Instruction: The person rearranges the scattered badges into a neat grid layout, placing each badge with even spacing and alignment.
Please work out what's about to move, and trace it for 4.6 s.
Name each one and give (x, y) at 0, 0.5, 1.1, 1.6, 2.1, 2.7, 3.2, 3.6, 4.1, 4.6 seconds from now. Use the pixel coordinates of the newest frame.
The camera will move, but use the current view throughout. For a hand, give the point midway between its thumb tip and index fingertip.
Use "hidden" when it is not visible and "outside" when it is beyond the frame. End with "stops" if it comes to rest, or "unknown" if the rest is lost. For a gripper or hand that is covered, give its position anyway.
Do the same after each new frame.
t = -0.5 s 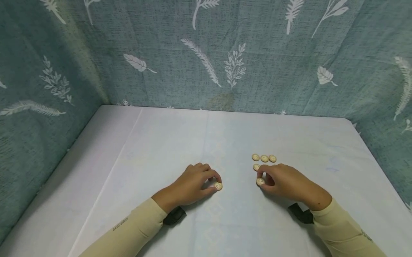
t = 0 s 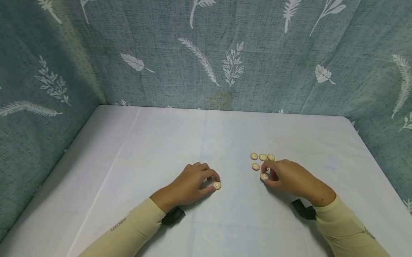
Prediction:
round cream badge: (218, 186) (217, 185) (217, 185) (216, 186) (217, 185) (218, 185) (226, 186) (235, 184) (244, 182) (252, 180)
left hand: (213, 186) (212, 185) (212, 185) (212, 186) (213, 187) (213, 186) (221, 187) (230, 186) (239, 182) (247, 180)

